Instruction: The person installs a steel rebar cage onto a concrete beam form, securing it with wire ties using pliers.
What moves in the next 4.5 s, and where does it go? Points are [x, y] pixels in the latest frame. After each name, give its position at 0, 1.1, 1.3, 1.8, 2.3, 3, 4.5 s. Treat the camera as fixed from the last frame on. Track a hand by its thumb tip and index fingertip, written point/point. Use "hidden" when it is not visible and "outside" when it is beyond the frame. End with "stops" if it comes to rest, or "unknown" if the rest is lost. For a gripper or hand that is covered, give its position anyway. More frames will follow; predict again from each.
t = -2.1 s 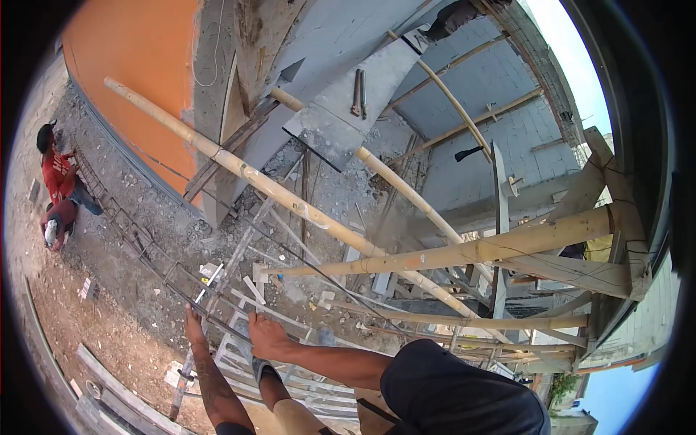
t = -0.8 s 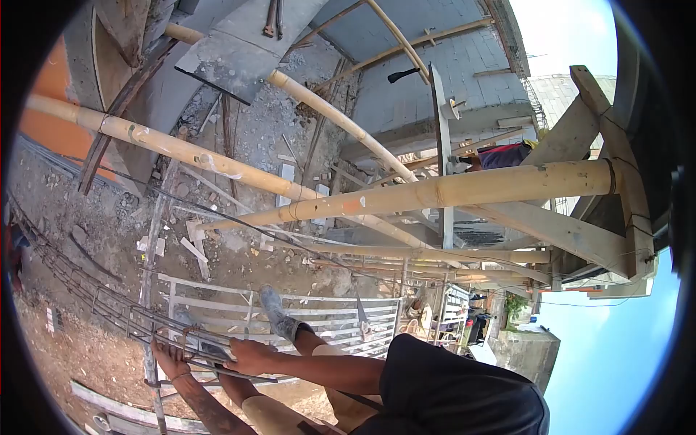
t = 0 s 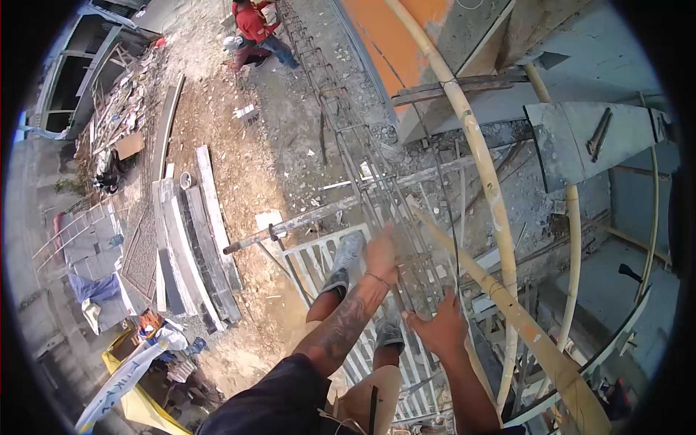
long steel rebar cage: [375, 207] [387, 200] [390, 216] [414, 214] [430, 152] [441, 155] [463, 111]
left hand: [389, 223]/[389, 238] [440, 292]/[428, 301] [439, 300]/[431, 304] [433, 297]/[438, 296] [374, 153]/[377, 93] [373, 106]/[388, 72] [439, 90]/[450, 51]
right hand: [412, 316]/[447, 295] [451, 371]/[487, 349] [454, 373]/[489, 349] [497, 366]/[532, 331] [578, 326]/[606, 283] [591, 262]/[605, 219] [620, 140]/[614, 142]

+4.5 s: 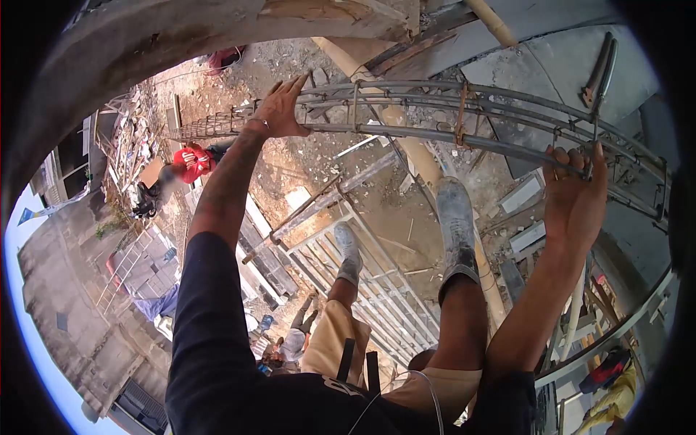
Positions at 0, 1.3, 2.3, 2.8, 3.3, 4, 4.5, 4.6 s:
long steel rebar cage: [375, 108] [528, 78] [539, 89] [539, 89] [539, 89] [587, 106] [608, 117] [608, 117]
left hand: [306, 129]/[301, 74] [522, 107]/[523, 49] unknown

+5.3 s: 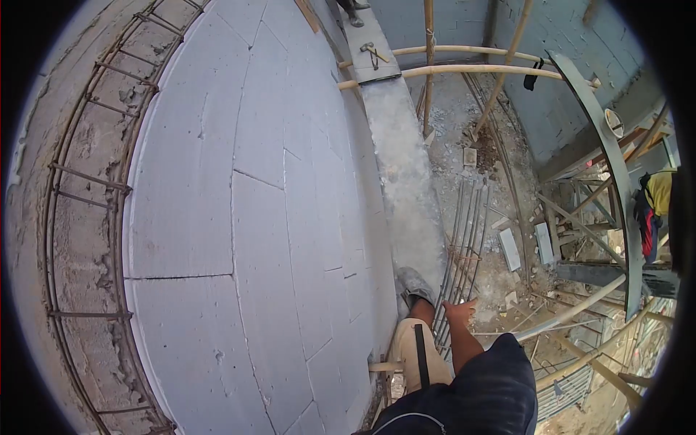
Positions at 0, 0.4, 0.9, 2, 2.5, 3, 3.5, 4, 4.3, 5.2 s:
long steel rebar cage: [455, 299] [455, 319] [442, 323] [414, 334] [419, 336] [429, 339] [497, 336] [505, 220] [476, 209] [470, 215]
left hand: [367, 398]/[354, 389] [305, 248]/[301, 241] [317, 262]/[315, 256] [454, 256]/[479, 272] [464, 318]/[492, 312] [456, 343]/[477, 347] [563, 275]/[583, 294] [568, 84]/[601, 105] [501, 45]/[543, 58] [464, 187]/[460, 190]
right hand: [442, 301]/[479, 297] [445, 304]/[475, 304] [444, 304]/[470, 307] [453, 349]/[448, 363] [442, 368]/[438, 365] [446, 383]/[444, 381] [456, 416]/[456, 396] [500, 359]/[494, 347] [470, 332]/[464, 326] [469, 308]/[472, 312]

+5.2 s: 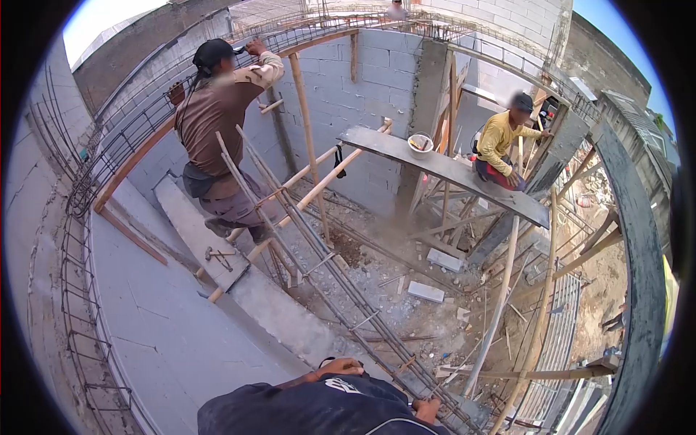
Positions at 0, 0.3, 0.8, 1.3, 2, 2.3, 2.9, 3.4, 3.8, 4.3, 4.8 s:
long steel rebar cage: [375, 337] [394, 358] [428, 383] [446, 390] [402, 364] [403, 361] [403, 363] [406, 371] [401, 372] [411, 375] [411, 367]
left hand: [360, 369]/[358, 366] [391, 390]/[379, 384] [417, 375]/[413, 355] [415, 346]/[425, 343] [406, 343]/[413, 342] [407, 344]/[413, 342] [406, 360]/[409, 364] [400, 360]/[400, 362] stops
right hand: [425, 396]/[430, 393] [432, 392]/[427, 392] [435, 387]/[432, 387] [439, 383]/[435, 383] [436, 382]/[431, 385] [435, 385]/[428, 387] [427, 382]/[420, 385] [434, 398]/[427, 400] outside [433, 433]/[429, 432] [433, 396]/[434, 376]

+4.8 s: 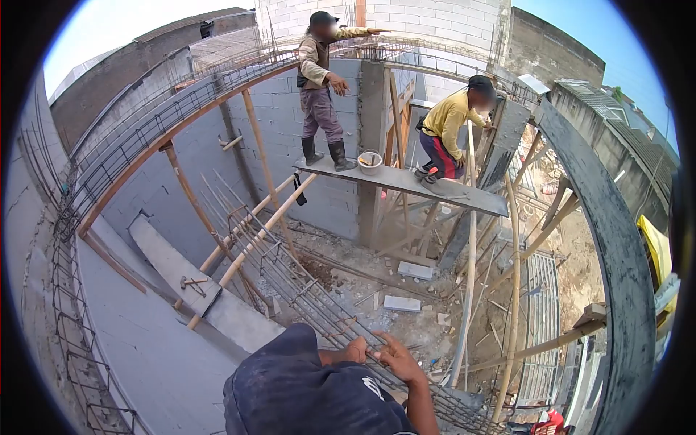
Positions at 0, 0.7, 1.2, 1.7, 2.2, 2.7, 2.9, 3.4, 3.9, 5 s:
long steel rebar cage: [364, 343] [415, 379] [444, 389] [399, 330] [401, 295] [378, 311] [382, 319] [385, 321] [424, 275] [433, 263]
left hand: [359, 344]/[363, 346] [361, 338]/[361, 341] [370, 331]/[369, 334] [366, 271]/[367, 274] [429, 334]/[421, 328] [404, 317]/[395, 320] [403, 318]/[395, 323] [408, 311]/[403, 318] [414, 261]/[399, 250] outside
right hand: [379, 357]/[379, 339] outside [464, 417]/[475, 401] [458, 390]/[472, 376] [440, 342]/[456, 329] [407, 347]/[426, 331] [438, 363]/[463, 340] [462, 384]/[473, 364] [462, 348]/[481, 332] [451, 312]/[469, 302]

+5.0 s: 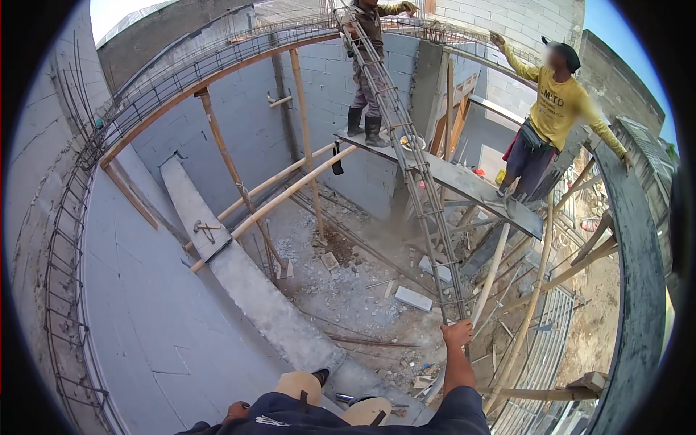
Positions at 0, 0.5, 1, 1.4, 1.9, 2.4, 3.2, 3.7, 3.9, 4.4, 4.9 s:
long steel rebar cage: [444, 266] [460, 285] [492, 317] [492, 317] [487, 402] [488, 399] [481, 407] [484, 392] [476, 384] [477, 388] [478, 373]
left hand: [252, 407]/[248, 405] [251, 372]/[248, 371] [312, 309]/[308, 306] [472, 384]/[476, 377] [476, 421]/[484, 412] [489, 415]/[490, 407] [493, 388]/[494, 382] [475, 385]/[477, 372] [461, 420]/[457, 410] [472, 409]/[467, 414] [481, 402]/[477, 407]
right hand: [444, 328]/[467, 323] [459, 312]/[480, 308] outside outside outside outside [488, 431]/[480, 434] [493, 402]/[488, 405] [483, 392]/[477, 394] [486, 394]/[485, 393] outside

